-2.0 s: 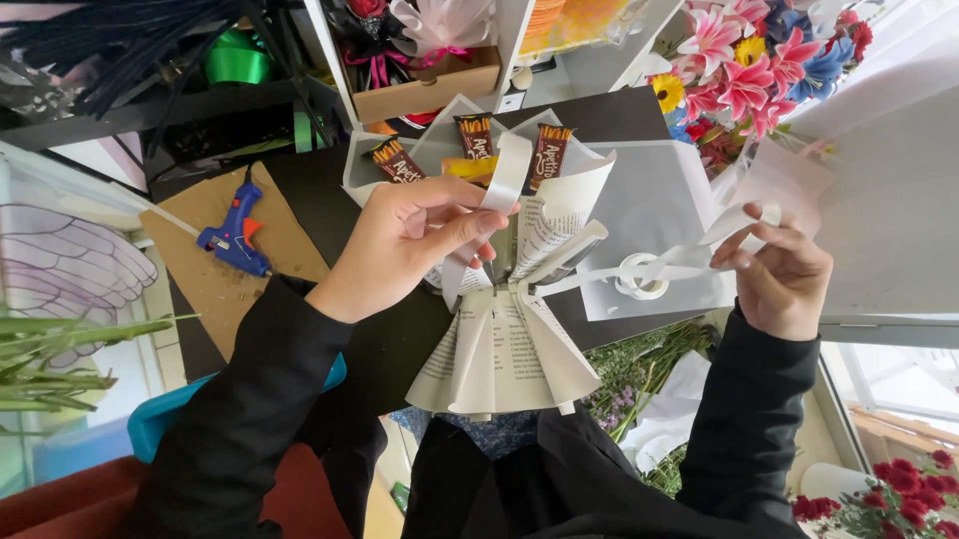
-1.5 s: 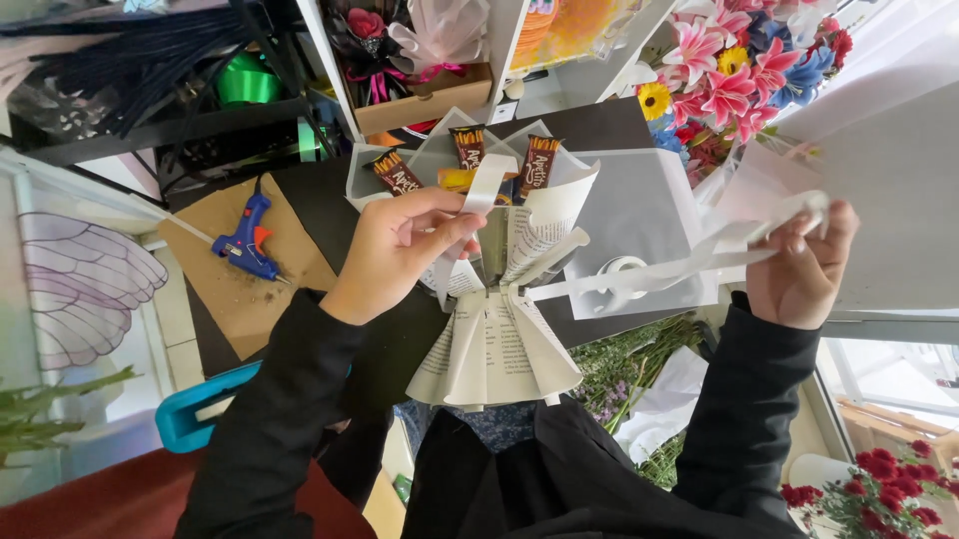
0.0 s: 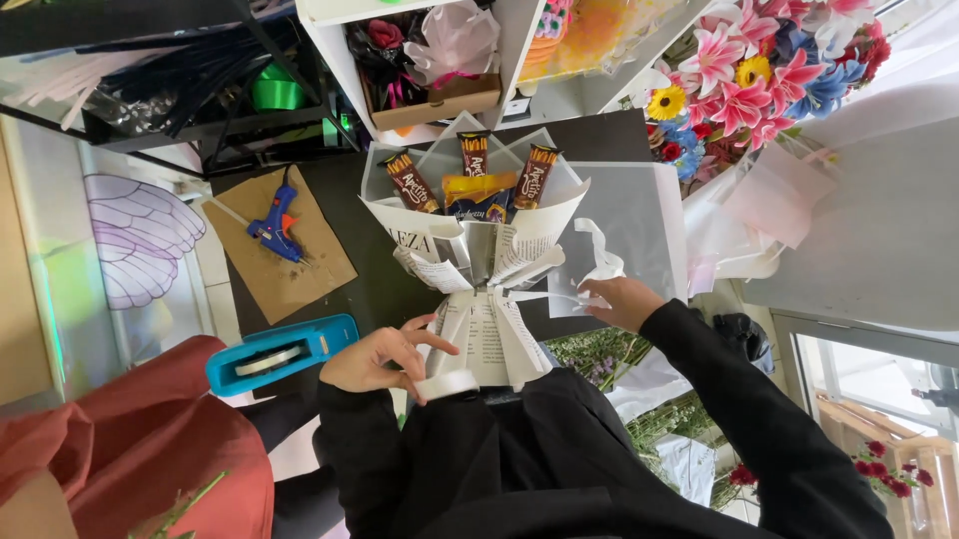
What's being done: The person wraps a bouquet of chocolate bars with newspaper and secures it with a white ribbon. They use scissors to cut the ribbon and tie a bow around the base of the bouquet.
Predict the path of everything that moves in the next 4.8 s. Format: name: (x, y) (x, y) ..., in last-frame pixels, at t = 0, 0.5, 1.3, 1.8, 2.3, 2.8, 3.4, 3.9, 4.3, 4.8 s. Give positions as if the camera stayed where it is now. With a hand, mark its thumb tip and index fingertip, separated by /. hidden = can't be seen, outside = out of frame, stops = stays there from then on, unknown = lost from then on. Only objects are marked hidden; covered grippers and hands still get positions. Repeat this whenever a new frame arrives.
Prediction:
white ribbon: (447, 383) (408, 376) (570, 293) (685, 263) (723, 232) (721, 227) (683, 250) (629, 271) (725, 245) (746, 199)
left hand: (424, 393)/(423, 400) (388, 412)/(388, 412) (531, 262)/(536, 282) (653, 286)/(662, 283) (705, 260)/(713, 241) (694, 262)/(696, 242) (661, 269)/(661, 281) (564, 324)/(575, 300) (724, 272)/(743, 248) (725, 232)/(727, 228)
right hand: (589, 308)/(582, 292) (704, 276)/(697, 278) (763, 295)/(742, 284) (759, 253)/(751, 258) (740, 234)/(757, 245) (714, 225)/(727, 210) (724, 213)/(749, 220) (693, 244)/(715, 253) (715, 224)/(730, 234) (711, 206)/(731, 192)

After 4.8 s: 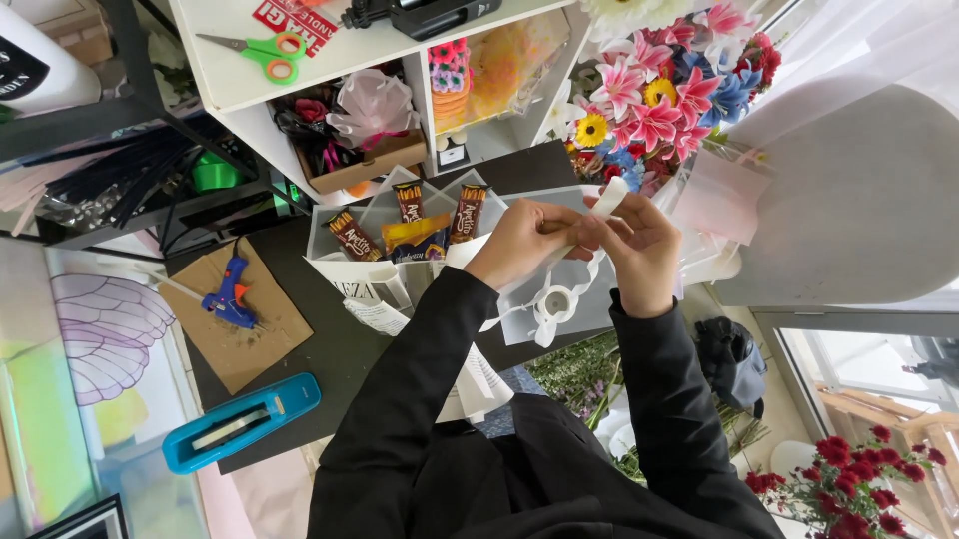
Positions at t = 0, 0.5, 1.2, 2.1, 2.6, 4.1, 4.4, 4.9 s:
white ribbon: (605, 202) (509, 230) (442, 284) (511, 306) stops
green-handled scissors: (261, 52) (261, 52) (232, 50) (560, 334) (555, 333) stops
left hand: (595, 234)/(600, 230) (512, 240)/(517, 242) (426, 303)/(440, 281) (505, 325)/(518, 300) (508, 319)/(519, 319) (509, 312)/(524, 325) stops
right hand: (575, 213)/(592, 199) (523, 161)/(544, 180) (265, 68)/(287, 57) (559, 363)/(560, 359) (551, 362)/(557, 355) stops

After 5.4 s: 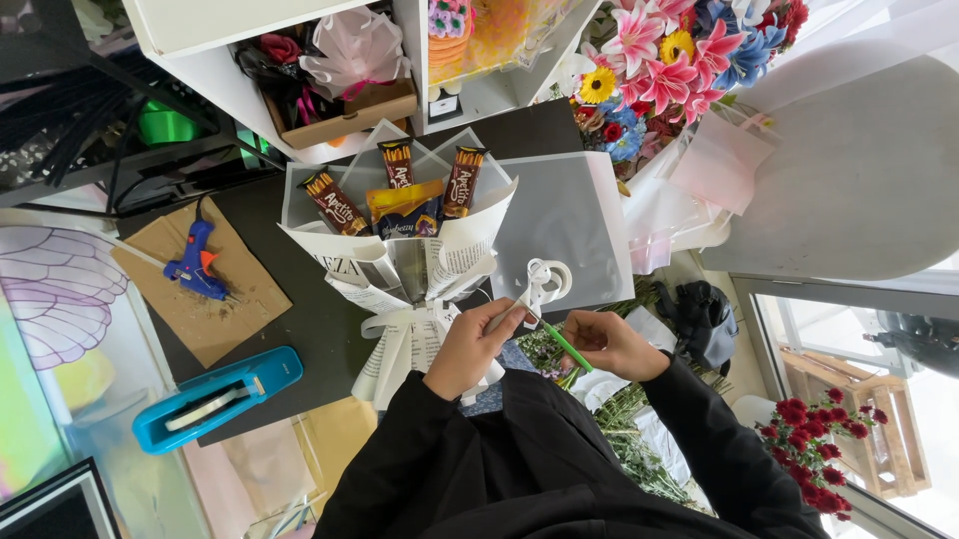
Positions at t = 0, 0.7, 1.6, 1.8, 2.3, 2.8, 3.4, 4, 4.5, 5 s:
white ribbon: (512, 310) (513, 314) (409, 350) (400, 350) (441, 350) (405, 324) (491, 266) (396, 302) (412, 323) (402, 310)
green-handled scissors: (559, 340) (558, 335) (541, 217) stops
left hand: (525, 311)/(533, 325) (535, 310)/(542, 319) (429, 393)/(445, 419) (461, 426)/(471, 435) (352, 402)/(377, 318) (371, 400)/(370, 404) (430, 312)/(452, 283) (397, 281)/(357, 269) (419, 346)/(416, 335) (401, 312)/(412, 300)
right hand: (550, 367)/(561, 355) (553, 361)/(566, 351) (530, 233)/(524, 208) (458, 419)/(413, 340) (436, 410)/(422, 412) (513, 252)/(490, 242) (442, 291)/(435, 299) (402, 304)/(396, 275) (409, 334)/(407, 322) (412, 291)/(414, 285)

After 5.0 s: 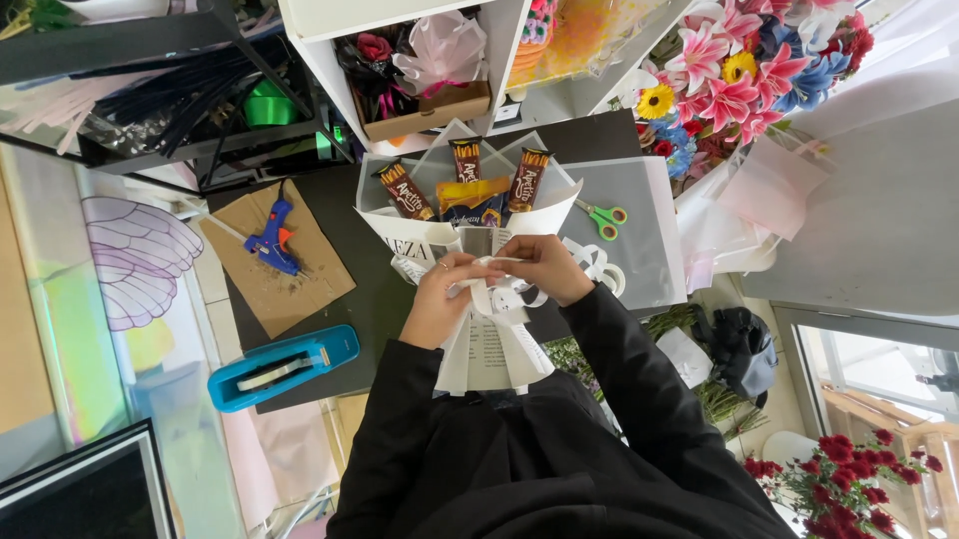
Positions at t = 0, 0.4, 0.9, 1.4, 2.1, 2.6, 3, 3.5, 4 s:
newspaper-wrapped chocolate bouquet: (475, 252) (475, 252) (475, 252) (477, 253) (469, 256) (464, 256) (463, 255) (454, 254) (454, 254)
white ribbon: (482, 284) (476, 288) (474, 299) (470, 299) (475, 306) (471, 300) (470, 295) (466, 294) (448, 289)
left hand: (482, 286)/(495, 275) (417, 285)/(412, 275) (374, 301)/(365, 303) (476, 309)/(446, 303) (491, 314)/(459, 306) (479, 309)/(459, 301) (475, 301)/(441, 298) (425, 304)/(416, 302) (388, 281)/(383, 283)
right hand: (493, 267)/(495, 262) (558, 284)/(561, 270) (583, 296)/(587, 291) (494, 299)/(503, 285) (496, 301)/(509, 286) (493, 295)/(502, 281) (483, 295)/(496, 281) (518, 296)/(520, 301) (517, 287)/(524, 292)

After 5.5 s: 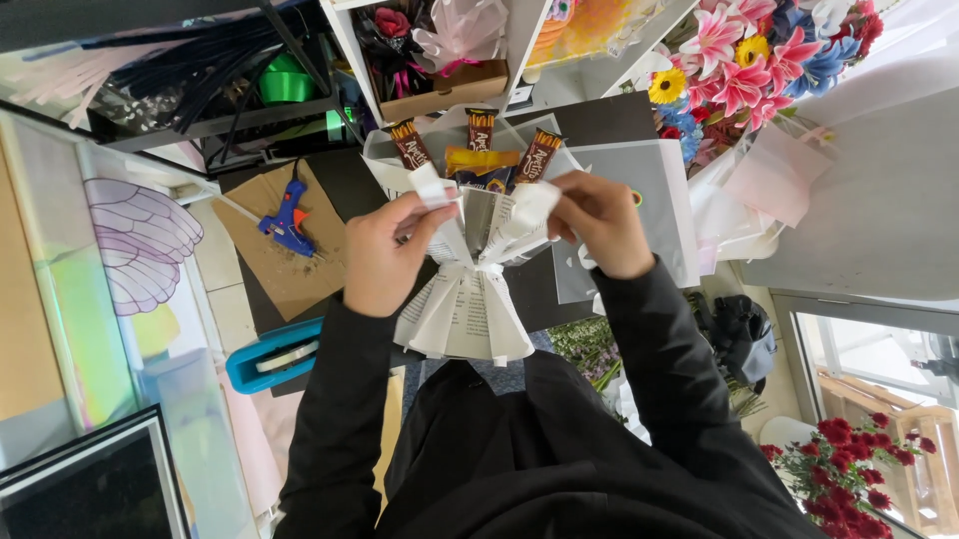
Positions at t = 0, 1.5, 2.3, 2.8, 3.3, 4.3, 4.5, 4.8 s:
white ribbon: (474, 264) (493, 270) (510, 261) (460, 214) (488, 196) (538, 241) (526, 241) (445, 282)
left hand: (452, 209)/(452, 204) (463, 284)/(462, 278) (464, 308)/(461, 291) (476, 225)/(473, 217) (498, 215)/(496, 197) (402, 322)/(414, 325) (435, 297)/(436, 280) (450, 281)/(440, 271)
right hand: (548, 200)/(539, 198) (499, 282)/(508, 256) (565, 268)/(561, 262) (537, 213)/(538, 206) (537, 172)/(550, 167) (620, 247)/(613, 237) (541, 241)/(536, 235) (522, 242)/(530, 234)

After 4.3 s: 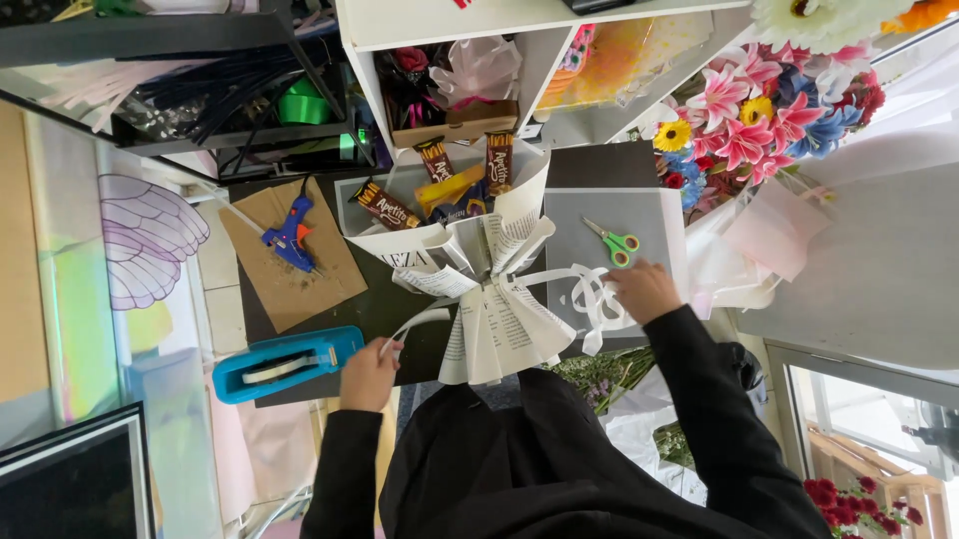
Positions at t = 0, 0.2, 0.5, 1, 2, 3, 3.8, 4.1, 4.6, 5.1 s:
white ribbon: (532, 279) (521, 276) (437, 309) (423, 319) (429, 300) (389, 296) stops
left hand: (390, 347)/(402, 351) (426, 324)/(429, 306) (443, 309)/(434, 298) (452, 292)/(444, 294) (465, 282)/(430, 291) (373, 308)/(375, 303) (434, 290)/(419, 288) (472, 285)/(446, 299) (458, 289)/(448, 295) (457, 293)/(437, 296)
right hand: (612, 291)/(606, 280) (536, 277)/(532, 270) (517, 276)/(526, 269) (517, 279)/(521, 280) (499, 274)/(503, 266) (512, 279)/(520, 270) (506, 280)/(506, 276) (494, 284)/(502, 275) (486, 285)/(490, 279) (485, 285)/(500, 285)

